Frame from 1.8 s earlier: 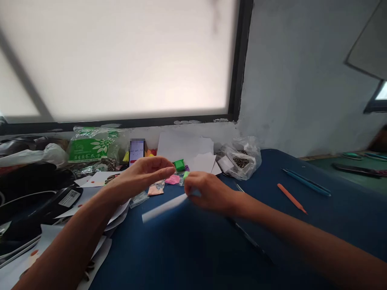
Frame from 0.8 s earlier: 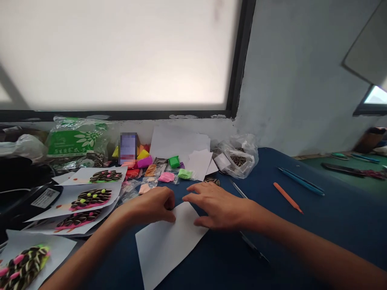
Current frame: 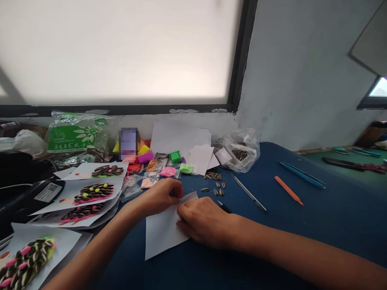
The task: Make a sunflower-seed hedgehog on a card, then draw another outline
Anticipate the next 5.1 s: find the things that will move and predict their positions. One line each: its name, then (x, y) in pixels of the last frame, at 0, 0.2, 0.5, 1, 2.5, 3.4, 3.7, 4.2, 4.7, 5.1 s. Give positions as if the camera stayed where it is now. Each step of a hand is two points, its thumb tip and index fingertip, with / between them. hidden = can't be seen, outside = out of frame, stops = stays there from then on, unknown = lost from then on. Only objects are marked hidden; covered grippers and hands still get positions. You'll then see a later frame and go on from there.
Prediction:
blank white paper card: (168, 228) (168, 227) (171, 227) (176, 216) (188, 227) (180, 229) (179, 229) (178, 219) stops
black pen: (227, 209) (227, 209) (227, 209) (227, 209) (197, 197) (204, 193) (195, 202) (193, 206) (194, 189) (194, 193)
left hand: (177, 200)/(179, 201) (178, 200)/(179, 201) (182, 198)/(185, 196) (207, 215)/(211, 200) (188, 232)/(194, 204) (175, 210)/(176, 196) (168, 205)/(166, 208) (169, 198)/(170, 196) (169, 205)/(173, 209) (172, 230)/(177, 200)
right hand: (181, 225)/(185, 222) (181, 232)/(189, 231) (192, 242)/(196, 244) (231, 215)/(239, 211) (183, 199)/(186, 185) (184, 187)/(181, 185) (185, 194)/(178, 191) (188, 194)/(179, 190) (181, 184)/(175, 201) (183, 190)/(182, 204)

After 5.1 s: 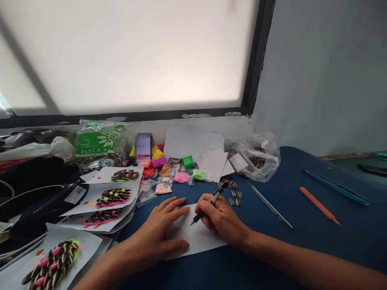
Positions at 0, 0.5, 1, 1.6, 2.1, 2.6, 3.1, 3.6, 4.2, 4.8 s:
black pen: (209, 204) (208, 200) (198, 202) (199, 204) (198, 204) (198, 202) (197, 201) (199, 201) (199, 200) (195, 198)
left hand: (186, 242)/(191, 209) (193, 245)/(188, 205) (190, 246)/(181, 202) (185, 248)/(177, 203) (181, 246)/(175, 204) (172, 229)/(176, 208) (187, 246)/(180, 206) (186, 247)/(180, 207) (184, 249)/(176, 204) (188, 246)/(176, 205)
right hand: (197, 200)/(196, 215) (197, 202)/(197, 212) (183, 211)/(187, 214) (185, 210)/(186, 215) (182, 208)/(183, 215) (184, 197)/(186, 215) (183, 203)/(185, 214) (185, 197)/(186, 213) (186, 195)/(187, 214) (184, 201)/(191, 213)

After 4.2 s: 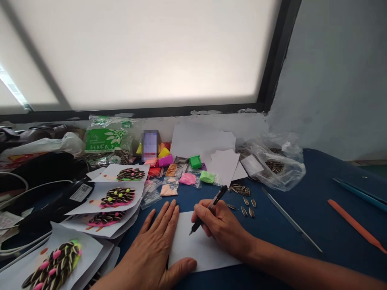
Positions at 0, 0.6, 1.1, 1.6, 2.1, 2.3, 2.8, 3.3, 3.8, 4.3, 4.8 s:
black pen: (209, 209) (204, 207) (205, 204) (204, 209) (206, 207) (208, 205) (209, 199) (201, 209) (204, 202) (201, 208) (205, 205)
right hand: (194, 203)/(194, 225) (191, 210)/(198, 224) (191, 207)/(199, 222) (191, 213)/(195, 226) (192, 208)/(202, 223) (195, 205)/(204, 219) (197, 197)/(202, 213) (190, 212)/(194, 223) (193, 202)/(200, 215) (188, 209)/(193, 222) (195, 202)/(202, 214)

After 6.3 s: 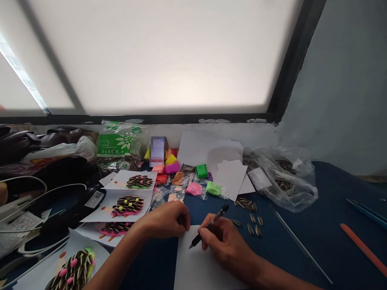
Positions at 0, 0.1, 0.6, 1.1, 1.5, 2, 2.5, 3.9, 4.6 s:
black pen: (209, 226) (209, 228) (206, 229) (206, 229) (205, 230) (208, 223) (222, 202) (203, 222) (204, 223)
left hand: (179, 230)/(186, 233) (179, 231)/(186, 234) (176, 239)/(184, 237) (175, 243)/(184, 237) (176, 243)/(185, 237) (176, 242)/(184, 237) (184, 235)/(188, 224) (186, 228)/(187, 225) (186, 253)/(188, 225)
right hand: (198, 228)/(201, 238) (197, 232)/(201, 243) (194, 232)/(194, 242) (193, 232)/(193, 240) (194, 233)/(192, 241) (198, 222)/(201, 235) (214, 199)/(214, 209) (194, 223)/(195, 231) (195, 222)/(198, 236)

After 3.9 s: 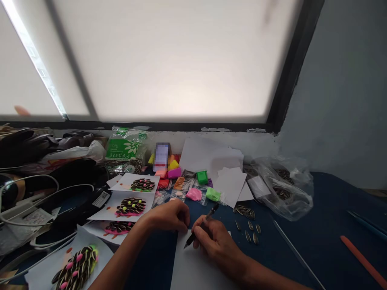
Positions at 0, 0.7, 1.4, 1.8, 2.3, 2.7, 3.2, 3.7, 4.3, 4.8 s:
left hand: (185, 232)/(186, 229) (184, 257)/(188, 230) (192, 271)/(192, 227) (189, 273)/(189, 225) stops
right hand: (193, 226)/(193, 234) (194, 224)/(196, 239) (197, 218)/(198, 233) (194, 227)/(195, 240) (192, 228)/(194, 244) (191, 229)/(191, 242) (192, 230)/(192, 240) stops

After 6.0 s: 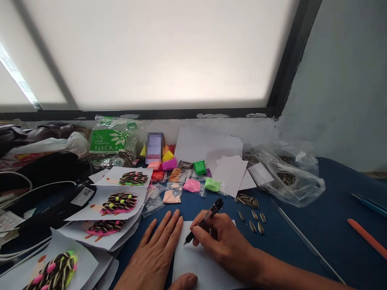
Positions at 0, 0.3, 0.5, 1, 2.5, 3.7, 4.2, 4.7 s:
left hand: (190, 275)/(188, 221) (189, 277)/(188, 220) (192, 279)/(188, 220) (188, 283)/(186, 220) (191, 276)/(191, 221) stops
right hand: (192, 227)/(192, 238) (193, 221)/(195, 236) (193, 219)/(194, 232) (193, 224)/(194, 231) (191, 230)/(189, 237) (193, 229)/(191, 240) (194, 233)/(191, 241) (196, 235)/(192, 243)

